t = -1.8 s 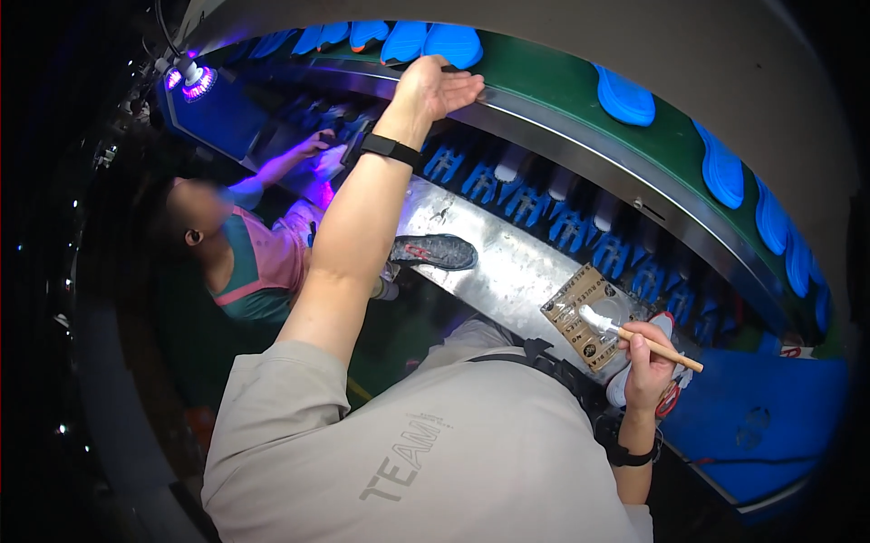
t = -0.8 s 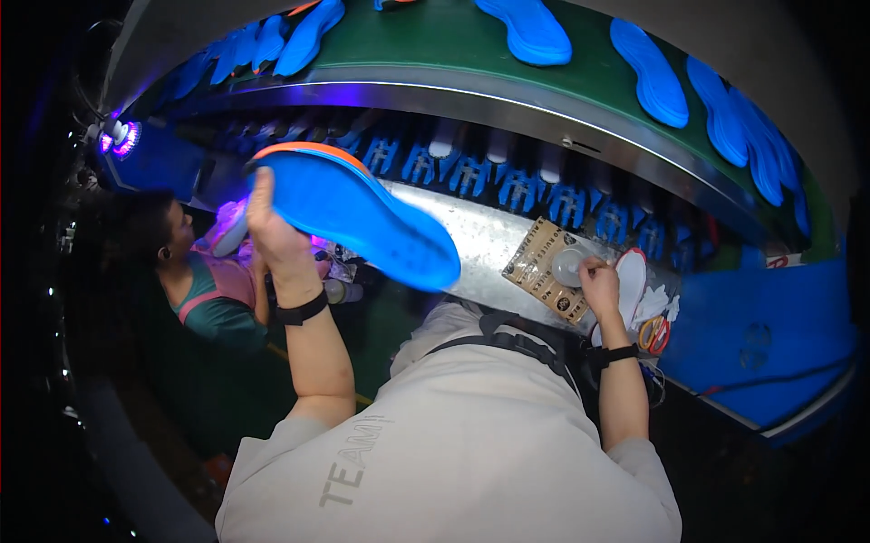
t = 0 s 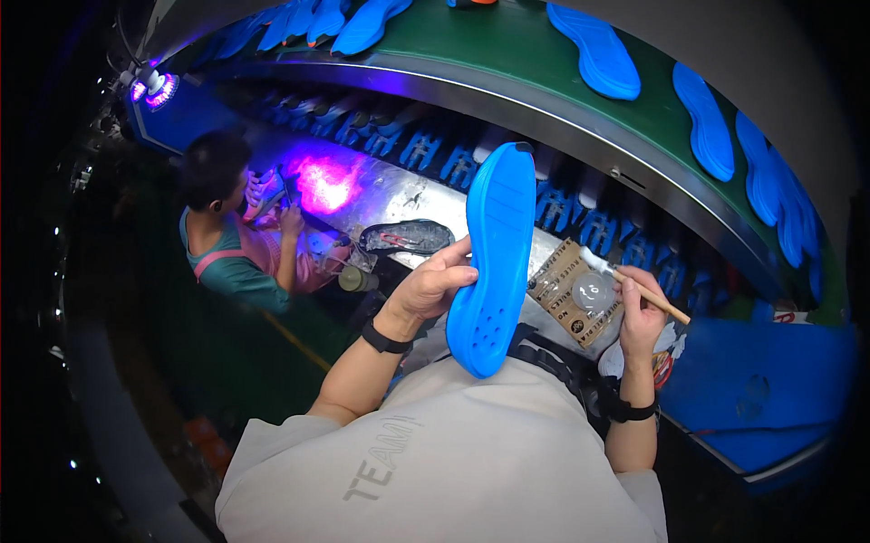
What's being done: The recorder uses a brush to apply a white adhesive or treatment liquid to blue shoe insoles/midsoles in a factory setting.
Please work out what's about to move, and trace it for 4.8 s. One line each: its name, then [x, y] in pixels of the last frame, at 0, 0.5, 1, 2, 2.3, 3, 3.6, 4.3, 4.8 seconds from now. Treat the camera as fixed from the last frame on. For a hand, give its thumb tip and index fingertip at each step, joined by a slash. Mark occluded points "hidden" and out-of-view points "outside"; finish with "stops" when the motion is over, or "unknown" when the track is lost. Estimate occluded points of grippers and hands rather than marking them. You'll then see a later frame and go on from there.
wooden-handled brush: [633, 285] [627, 249] [622, 273] [642, 318] [663, 318] [651, 342] [646, 315] [615, 293] [632, 282]
blue shoe sole: [495, 258] [519, 275] [522, 268] [525, 253] [530, 226] [535, 133] [533, 44] stops
blue shoe sole: [473, 3] [473, 3] [473, 3] [473, 3] hidden hidden [450, 58] [453, 117] [513, 216]
left hand: [475, 275]/[500, 238] [498, 295]/[527, 256] [499, 293]/[524, 246] [505, 265]/[526, 224] [510, 222]/[530, 189] [511, 8]/[510, 3] [422, 64]/[413, 60] [420, 137]/[476, 120] [509, 280]/[516, 212]
right hand: [627, 280]/[622, 270] [611, 245]/[608, 232] [605, 270]/[600, 260] [632, 318]/[624, 306] [658, 317]/[651, 302] [645, 339]/[640, 329] [627, 306]/[623, 299] [605, 293]/[605, 292] [619, 278]/[615, 267]

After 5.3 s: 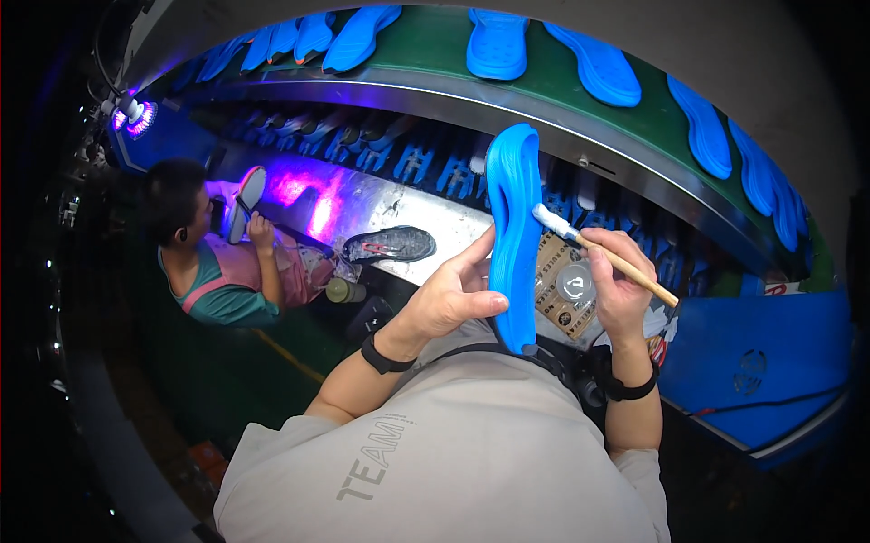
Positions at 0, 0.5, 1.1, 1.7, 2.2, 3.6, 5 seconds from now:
wooden-handled brush: [605, 254] [598, 298] [610, 306] [622, 310] [612, 299] [613, 280] [570, 296]
blue shoe sole: [514, 239] [500, 232] [490, 221] [444, 47] hidden hidden hidden
blue shoe sole: [359, 38] [359, 38] [359, 38] [359, 38] [358, 47] [468, 270] [460, 261]
left hand: [507, 302]/[509, 227] [491, 296]/[505, 223] [484, 298]/[497, 216] [404, 16]/[490, 33] [345, 62]/[326, 80] [453, 282]/[478, 246] [450, 272]/[477, 234]
right hand: [591, 250]/[587, 235] [580, 297]/[574, 287] [598, 304]/[589, 291] [621, 308]/[611, 298] [605, 295]/[598, 287] [597, 272]/[593, 267] [553, 295]/[546, 287]

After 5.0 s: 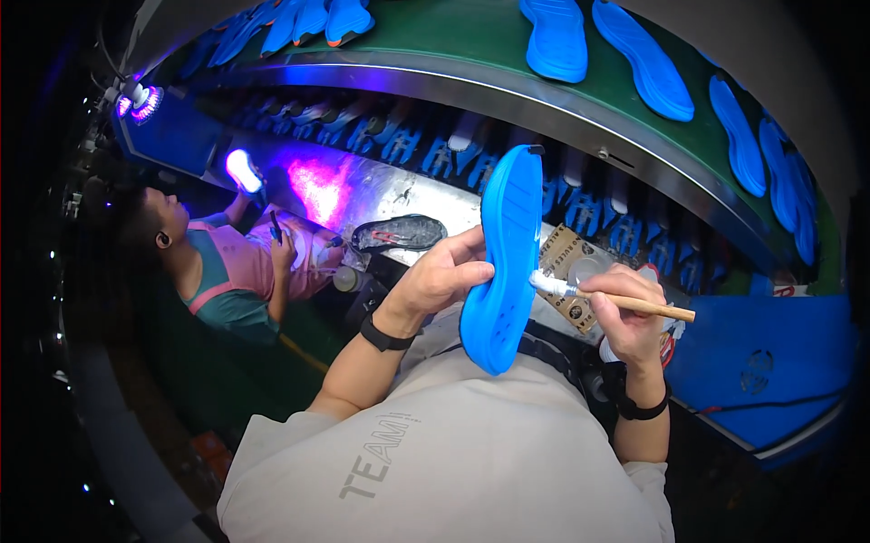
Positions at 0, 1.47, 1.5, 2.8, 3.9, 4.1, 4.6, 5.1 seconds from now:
wooden-handled brush: [612, 297] [635, 281] [632, 279] [609, 248] [599, 291] [606, 278] [628, 283] [617, 280]
blue shoe sole: [504, 259] hidden hidden [476, 5] stops
blue shoe sole: hidden hidden hidden [482, 207] [500, 193] [499, 188] [437, 20] hidden
blue shoe sole: [348, 19] [348, 19] [348, 19] [348, 19] [348, 19] [348, 19] [348, 19] [362, 33]
left hand: [492, 270]/[516, 231] [422, 38]/[412, 24] [418, 40]/[406, 28] [474, 264]/[478, 192] [486, 262]/[486, 180] [488, 255]/[486, 178] [412, 2]/[494, 8] [349, 16]/[385, 18]
right hand: [595, 295]/[589, 288] [620, 276]/[615, 271] [618, 274]/[614, 271] [598, 243]/[591, 231] [579, 289]/[571, 281] [582, 283]/[574, 275] [623, 282]/[613, 274] [608, 277]/[599, 271]

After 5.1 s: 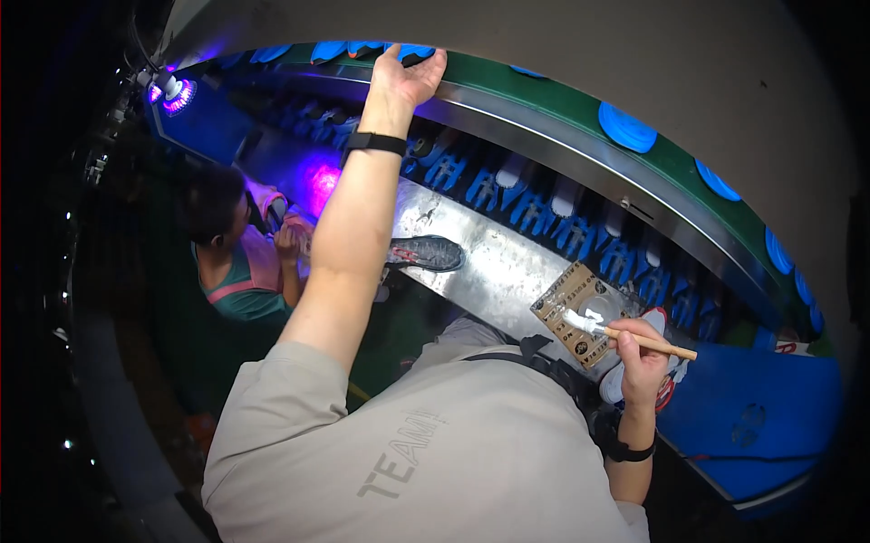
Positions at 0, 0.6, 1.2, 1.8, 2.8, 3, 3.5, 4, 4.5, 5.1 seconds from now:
wooden-handled brush: [631, 337] [625, 324] [632, 324] [614, 290] [607, 322] [603, 332] [621, 328] [618, 341] [620, 319] [612, 318]
blue shoe sole: [412, 53] [408, 154] [489, 308] [517, 296] [516, 280] [514, 276] [480, 110] hidden hidden [497, 54]
left hand: [400, 35]/[436, 41] [311, 149]/[329, 145] [469, 312]/[503, 287] [500, 309]/[525, 276] [502, 295]/[527, 258] [501, 291]/[525, 251] [458, 85]/[496, 78] outside [438, 73]/[443, 60] [388, 107]/[427, 108]
right hand: [623, 333]/[616, 326] [615, 319]/[615, 321] [622, 316]/[623, 315] [599, 286]/[597, 274] [590, 317]/[584, 309] [585, 327]/[580, 321] [613, 327]/[606, 315] [608, 339]/[603, 331] [607, 315]/[605, 311] [605, 316]/[605, 317]

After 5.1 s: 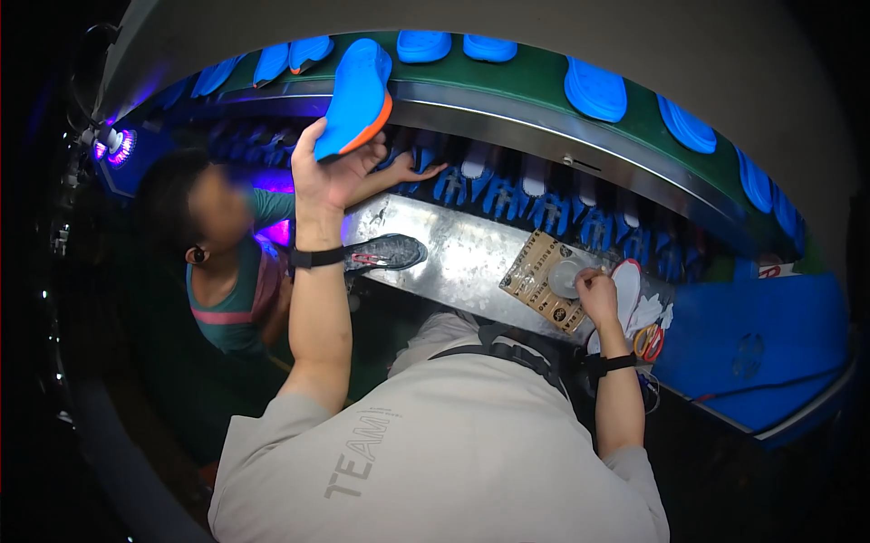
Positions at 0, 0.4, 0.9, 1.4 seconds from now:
wooden-handled brush: [587, 280] [594, 285] [567, 253] [552, 274]
blue shoe sole: [356, 98] [387, 149] [458, 240] [454, 240]
left hand: [319, 118]/[359, 111] [378, 192]/[410, 143] [454, 294]/[468, 238] [442, 292]/[469, 239]
right hand: [580, 279]/[580, 280] [586, 281]/[586, 281] [552, 250]/[546, 236] [532, 272]/[527, 266]

